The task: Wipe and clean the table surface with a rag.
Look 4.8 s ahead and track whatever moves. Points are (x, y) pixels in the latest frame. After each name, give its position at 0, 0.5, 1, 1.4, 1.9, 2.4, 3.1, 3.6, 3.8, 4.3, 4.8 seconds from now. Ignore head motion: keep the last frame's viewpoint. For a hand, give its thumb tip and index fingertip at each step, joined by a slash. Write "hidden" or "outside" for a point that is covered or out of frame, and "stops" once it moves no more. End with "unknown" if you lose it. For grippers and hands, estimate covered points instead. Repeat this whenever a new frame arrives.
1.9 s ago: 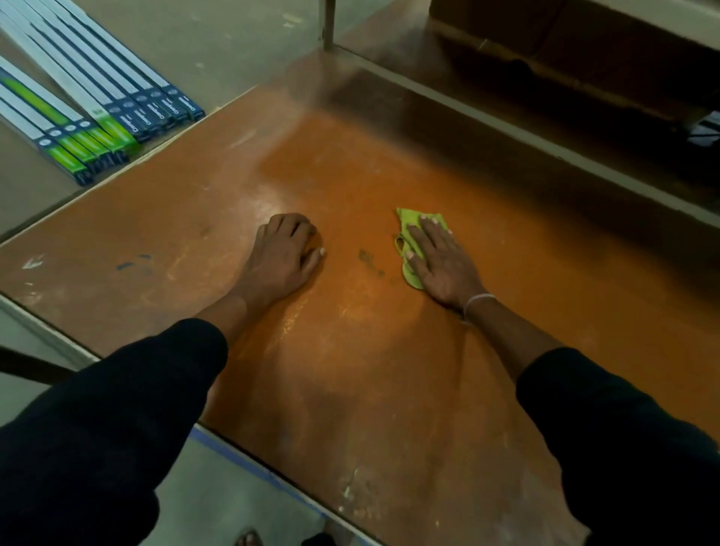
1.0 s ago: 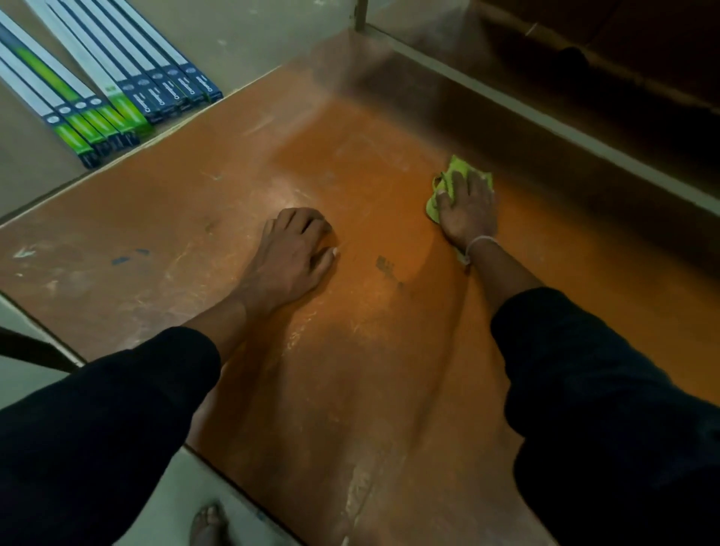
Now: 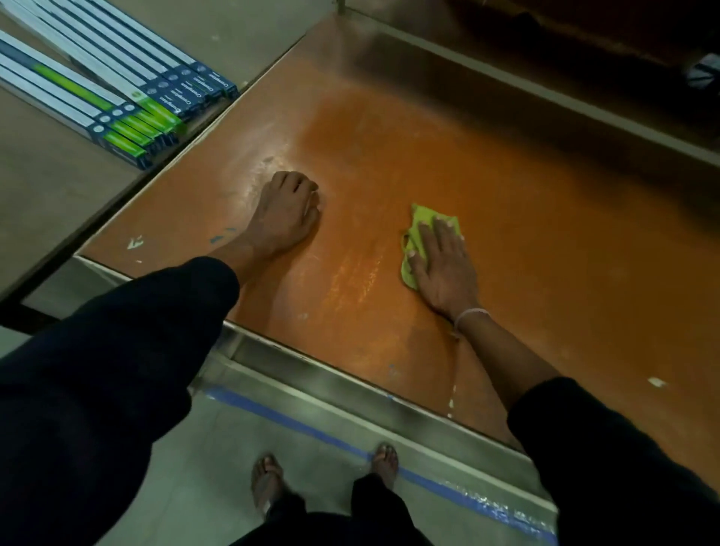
yellow-green rag: (430, 243) (372, 306) (354, 276) (379, 211) (383, 157) (394, 110) (369, 147) (303, 201) (335, 211) (218, 274) (137, 249)
left hand: (315, 203)/(309, 193) (313, 206)/(305, 198) (312, 206)/(306, 198) (309, 202)/(306, 191) (269, 160)/(263, 153) (272, 160)/(266, 147) (270, 158)/(263, 152) (238, 171)/(235, 159) (211, 176)/(210, 165) (198, 186)/(201, 174) (58, 191)/(68, 175)
right hand: (416, 250)/(428, 226) (356, 313)/(375, 279) (343, 286)/(351, 250) (369, 217)/(376, 192) (374, 163)/(377, 144) (382, 110)/(395, 99) (357, 153)/(368, 135) (290, 208)/(302, 182) (317, 212)/(344, 196) (210, 286)/(220, 246) (124, 262)/(134, 224)

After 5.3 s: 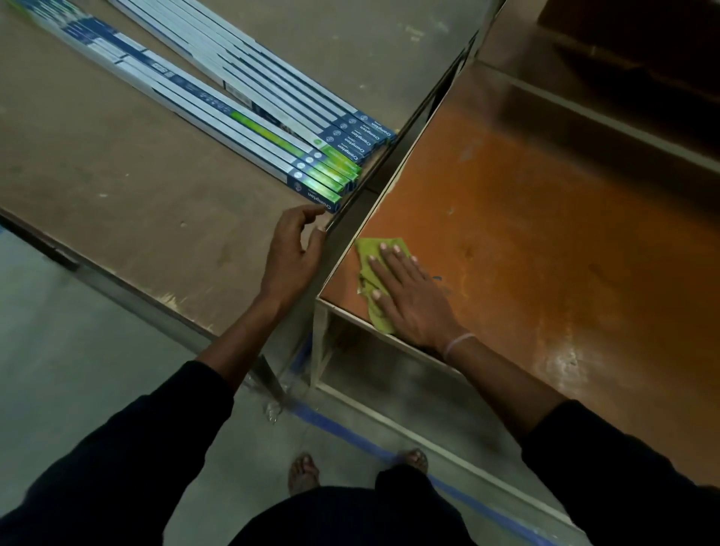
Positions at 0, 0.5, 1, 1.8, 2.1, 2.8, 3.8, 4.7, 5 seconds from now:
yellow-green rag: (384, 279) (371, 241) (469, 197) (456, 140) (439, 131) (510, 177) (439, 299) (475, 350) (488, 346)
left hand: (319, 229)/(323, 211) (346, 226)/(352, 212) (403, 217)/(402, 201) (423, 216)/(406, 193) (427, 217)/(408, 190) (429, 216)/(408, 191) (384, 266)/(379, 236) (468, 345)/(453, 297) (488, 344)/(476, 322)
right hand: (377, 290)/(376, 255) (371, 251)/(358, 223) (462, 203)/(466, 185) (448, 143)/(451, 129) (435, 132)/(434, 118) (501, 181)/(506, 166) (424, 311)/(433, 277) (490, 352)/(503, 333) (505, 356)/(501, 339)

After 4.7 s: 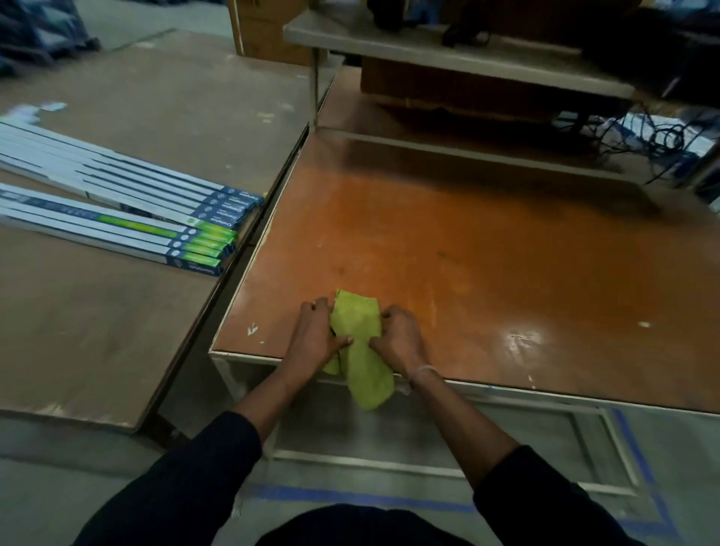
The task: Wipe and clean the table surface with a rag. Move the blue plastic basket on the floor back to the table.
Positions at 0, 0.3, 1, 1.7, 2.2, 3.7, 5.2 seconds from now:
yellow-green rag: (360, 347) (371, 339) (407, 322) (674, 398) outside outside hidden
left hand: (351, 344)/(329, 310) (363, 337)/(349, 323) (378, 300)/(393, 314) (616, 389)/(621, 373) outside outside outside
right hand: (370, 343)/(379, 325) (380, 342)/(376, 330) (442, 317)/(425, 318) (651, 411)/(669, 415) outside outside outside

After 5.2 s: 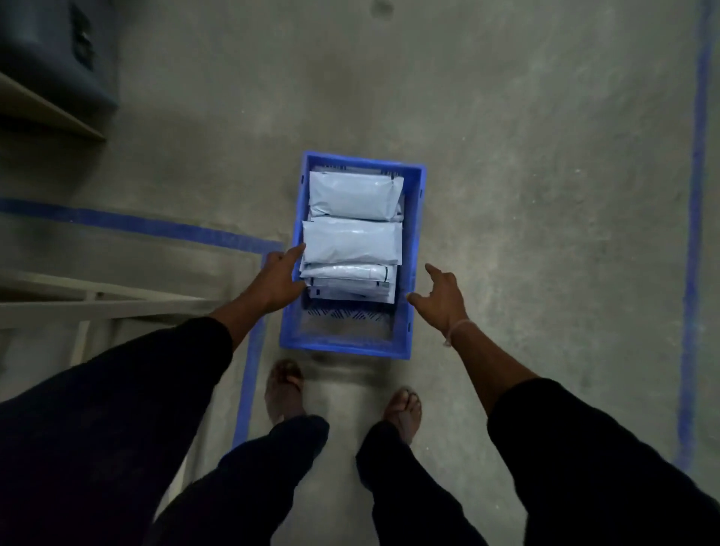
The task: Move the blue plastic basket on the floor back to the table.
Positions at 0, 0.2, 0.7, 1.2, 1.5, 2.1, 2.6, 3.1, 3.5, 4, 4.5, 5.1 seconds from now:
blue plastic basket with white packets: (353, 257) (354, 255) (354, 257) (358, 257) (372, 249) hidden hidden hidden hidden hidden hidden hidden
left hand: (301, 284)/(296, 245) (301, 271)/(292, 233) (294, 256)/(301, 220) (280, 260)/(278, 203) (224, 282)/(193, 161) unknown
right hand: (408, 297)/(429, 267) (401, 280)/(415, 249) (396, 264)/(411, 236) (433, 253)/(438, 211) (534, 225)/(537, 140) unknown

